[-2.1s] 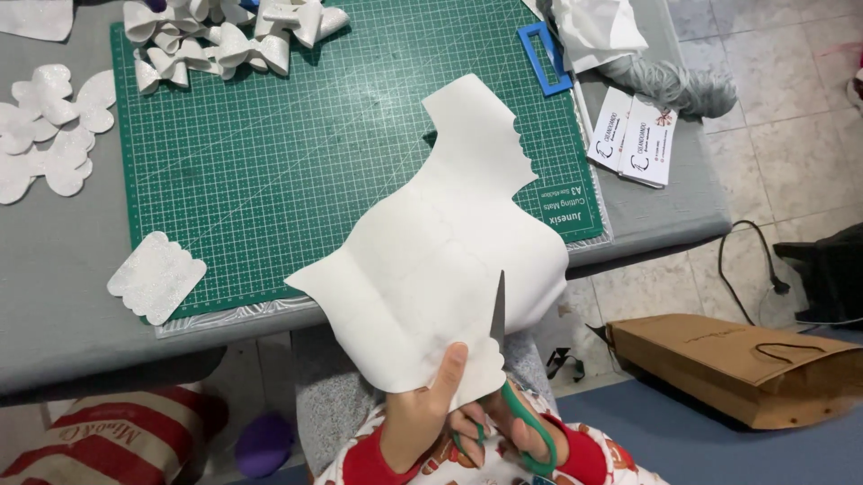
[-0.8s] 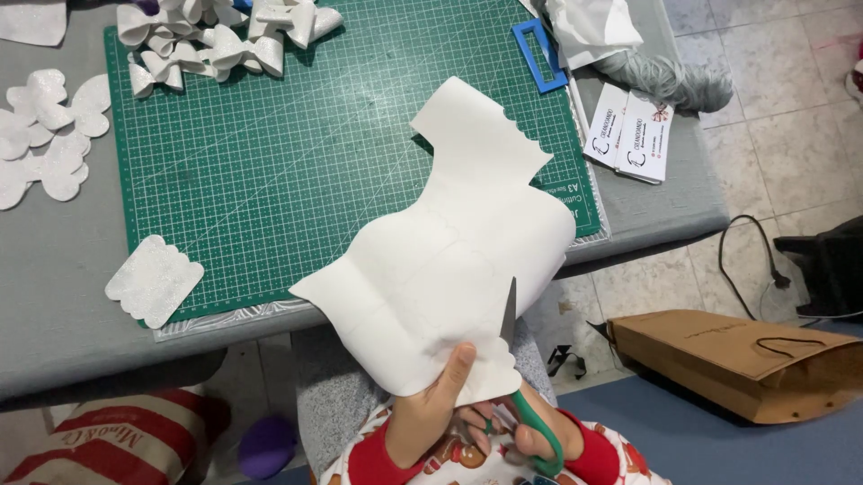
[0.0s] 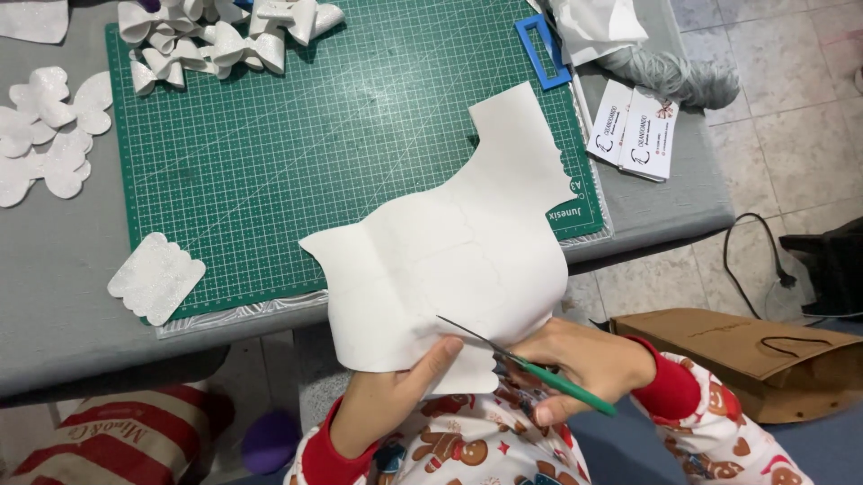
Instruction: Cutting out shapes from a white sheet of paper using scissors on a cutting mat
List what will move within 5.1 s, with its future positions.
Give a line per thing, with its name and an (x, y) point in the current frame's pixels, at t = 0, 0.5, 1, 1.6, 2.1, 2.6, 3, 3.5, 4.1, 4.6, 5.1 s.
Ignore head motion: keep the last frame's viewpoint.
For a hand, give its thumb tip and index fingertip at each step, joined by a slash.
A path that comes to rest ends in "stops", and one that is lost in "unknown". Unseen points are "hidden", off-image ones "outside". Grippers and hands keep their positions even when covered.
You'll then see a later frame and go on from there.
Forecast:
large white paper sheet: (452, 263) (436, 265) (431, 269) (439, 265) (436, 264) (432, 263) (432, 264) (439, 273) (450, 256) (449, 254) (448, 266)
green-handled scissors: (519, 361) (510, 387) (512, 391) (513, 388) (514, 382) (499, 379) (484, 384) (482, 389) (451, 371) (454, 371) (458, 376)
left hand: (453, 347)/(450, 308) (467, 354)/(442, 315) (471, 355)/(446, 317) (463, 349)/(449, 311) (464, 350)/(444, 305) (438, 351)/(426, 307) (423, 355)/(425, 308) (403, 338)/(402, 284) (424, 323)/(419, 312) (427, 332)/(432, 336) (418, 332)/(431, 322)
right hand: (534, 414)/(531, 390) (509, 407)/(479, 348) (507, 409)/(487, 340) (500, 415)/(486, 412) (500, 410)/(478, 413) (490, 421)/(501, 415) (484, 436)/(499, 425) (470, 444)/(487, 432) (423, 413)/(445, 404) (439, 418)/(448, 407) (445, 427)/(462, 414)

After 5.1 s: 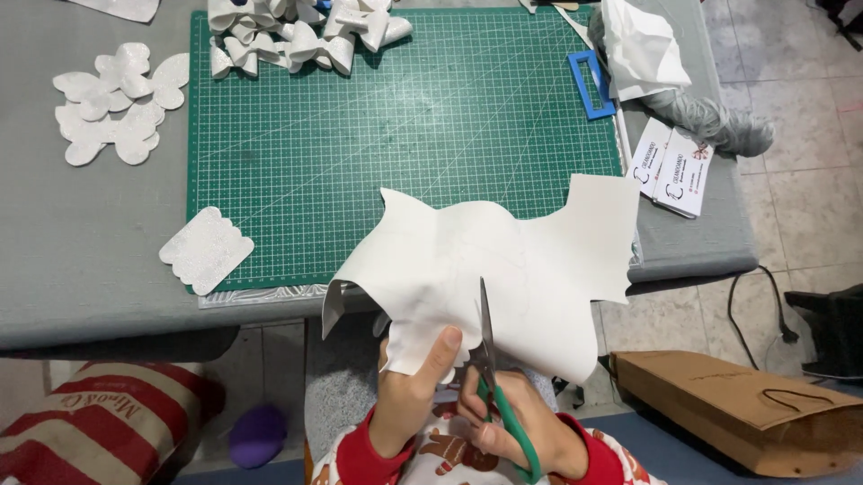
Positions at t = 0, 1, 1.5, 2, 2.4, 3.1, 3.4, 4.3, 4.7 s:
large white paper sheet: (488, 272) (492, 281) (473, 281) stops
green-handled scissors: (489, 379) (496, 408) (486, 395) (485, 391) (492, 390) (490, 394) (488, 397) (491, 402) (481, 390)
left hand: (454, 331)/(464, 325) (445, 334)/(454, 313) (455, 345)/(463, 340) (453, 347)/(453, 353) (453, 342)/(429, 371) (445, 340)/(443, 357) (446, 345)/(437, 368) (441, 348)/(438, 367) (437, 337)/(423, 365)
right hand: (478, 424)/(486, 417) (503, 441)/(482, 450) (490, 444)/(480, 435) (487, 443)/(485, 437) (495, 446)/(494, 435) (499, 440)/(505, 440) (491, 445)/(498, 444) (479, 449)/(508, 447) (478, 436)/(493, 435)

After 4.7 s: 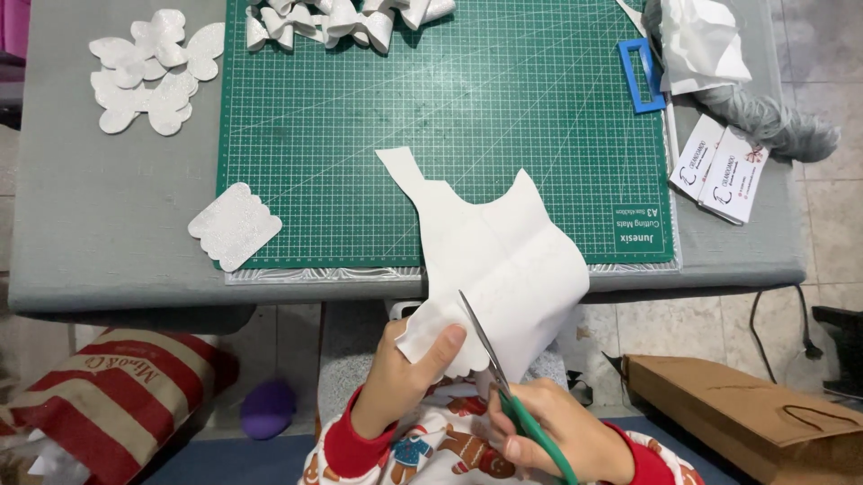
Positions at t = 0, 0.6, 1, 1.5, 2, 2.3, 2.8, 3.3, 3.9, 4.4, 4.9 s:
large white paper sheet: (496, 273) (499, 274) (502, 276) (504, 277) (504, 279) (506, 281) (506, 280) (510, 284) (526, 279) (522, 278) (510, 278)
green-handled scissors: (504, 389) (502, 384) (500, 383) (501, 382) (497, 384) (495, 381) (494, 381) (495, 375) (493, 349) (483, 343) (477, 341)
left hand: (461, 332)/(444, 358) (461, 331)/(446, 359) (468, 340)/(447, 364) (471, 341)/(451, 366) (458, 324)/(459, 351) (462, 329)/(460, 355) (463, 329)/(450, 360) (468, 331)/(437, 365) (474, 367)/(452, 296) (454, 302)/(454, 322) (452, 290)/(463, 265)
right hand: (501, 437)/(513, 435) (492, 431)/(513, 432) (500, 427)/(506, 425) (493, 429)/(512, 428) (492, 430)/(505, 428) (488, 424)/(495, 417) (487, 424)/(498, 417) (491, 416)/(499, 411) (480, 397)/(462, 399) (467, 400)/(467, 396) (469, 404)/(462, 386)

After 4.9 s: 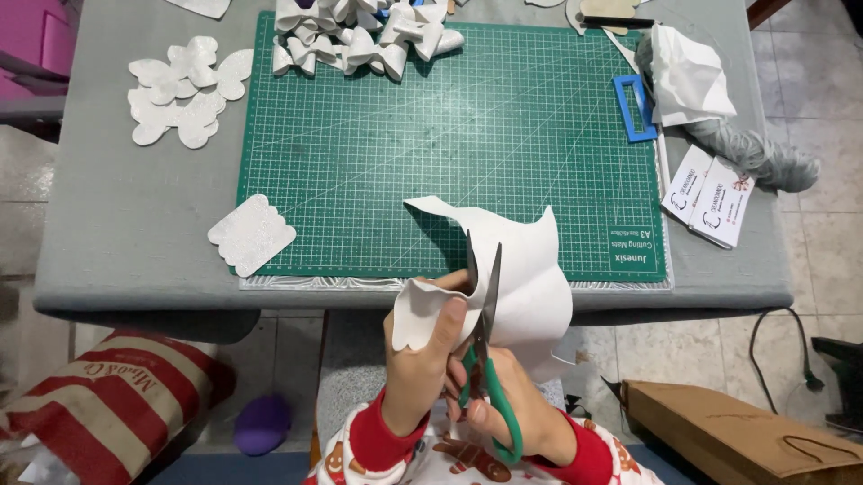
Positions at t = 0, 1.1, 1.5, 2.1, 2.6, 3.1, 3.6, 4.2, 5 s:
large white paper sheet: (512, 290) (514, 290) (520, 287) (573, 319) (564, 299) (560, 304) (553, 314) (553, 315) (551, 325)
green-handled scissors: (480, 348) (488, 351) (491, 376) (526, 359) (520, 350) (521, 357) (526, 361) (530, 365) (536, 371)
left hand: (458, 299)/(468, 277) (462, 298)/(472, 283) (479, 279)/(459, 276) (534, 306)/(515, 343) (519, 304)/(501, 348) (514, 304)/(497, 356) (507, 311)/(505, 326) (507, 316)/(506, 329) (508, 323)/(499, 329)
right hand: (472, 405)/(464, 393) (488, 407)/(470, 396) (483, 422)/(471, 404) (524, 410)/(484, 388) (513, 398)/(481, 386) (516, 403)/(496, 393) (521, 418)/(517, 408) (528, 419)/(522, 407) (541, 429)/(542, 411)

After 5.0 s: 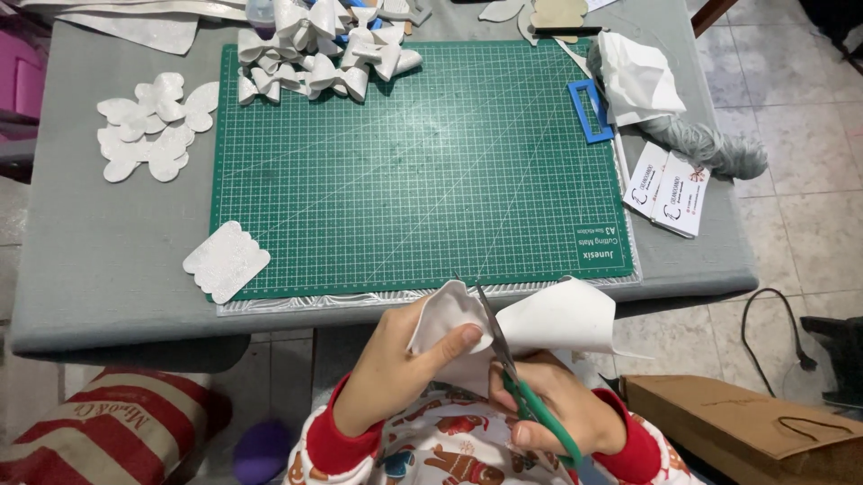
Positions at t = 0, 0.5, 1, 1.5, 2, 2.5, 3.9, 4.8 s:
large white paper sheet: (519, 327) (516, 334) (513, 335) (503, 334) (504, 323) (498, 313) (486, 316) (481, 327)
green-handled scissors: (510, 373) (516, 378) (523, 380) (532, 381) (521, 375) (476, 365) (495, 368) (519, 369)
left hand: (477, 329)/(472, 335) (476, 338)/(460, 348) (479, 352)/(476, 345) (479, 358)/(481, 349) (471, 333)/(473, 324) (453, 328)/(456, 301) (450, 331)/(437, 344) (448, 341)/(436, 349)
right hand: (515, 430)/(521, 412) (519, 441)/(534, 418) (529, 445)/(550, 416) (536, 440)/(562, 406) (524, 436)/(535, 408) (482, 425)/(463, 410) (490, 428)/(503, 403) (520, 435)/(544, 394)

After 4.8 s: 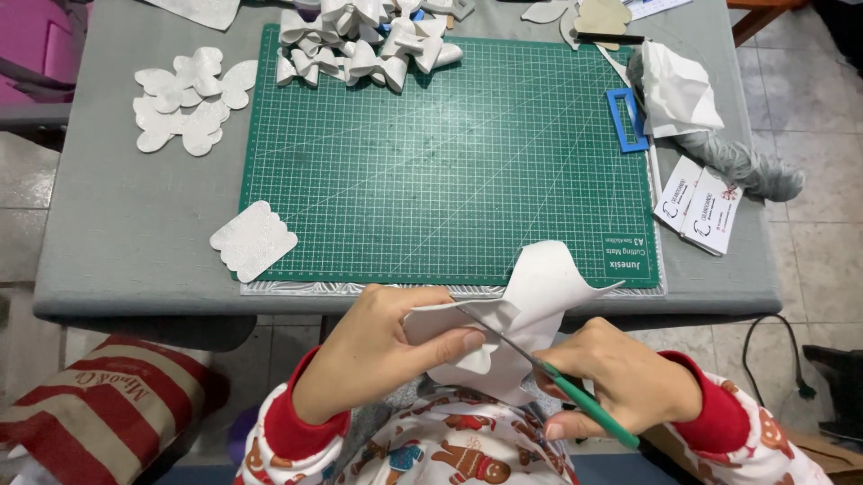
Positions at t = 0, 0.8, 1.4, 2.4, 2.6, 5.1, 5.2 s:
large white paper sheet: (512, 323) (528, 312) (531, 309) (525, 306) stops
green-handled scissors: (543, 369) (504, 356) (513, 358) (526, 356) (534, 359) hidden (494, 349)
left hand: (479, 335)/(465, 342) (482, 320)/(485, 332) (476, 314)/(484, 329) (472, 311)/(481, 326) (476, 319)/(491, 316) (471, 306)/(486, 308) (475, 311)/(479, 328)
right hand: (544, 434)/(566, 396) (501, 427)/(467, 388) (508, 414)/(497, 399) (524, 418)/(534, 391) (535, 423)/(542, 392) unknown

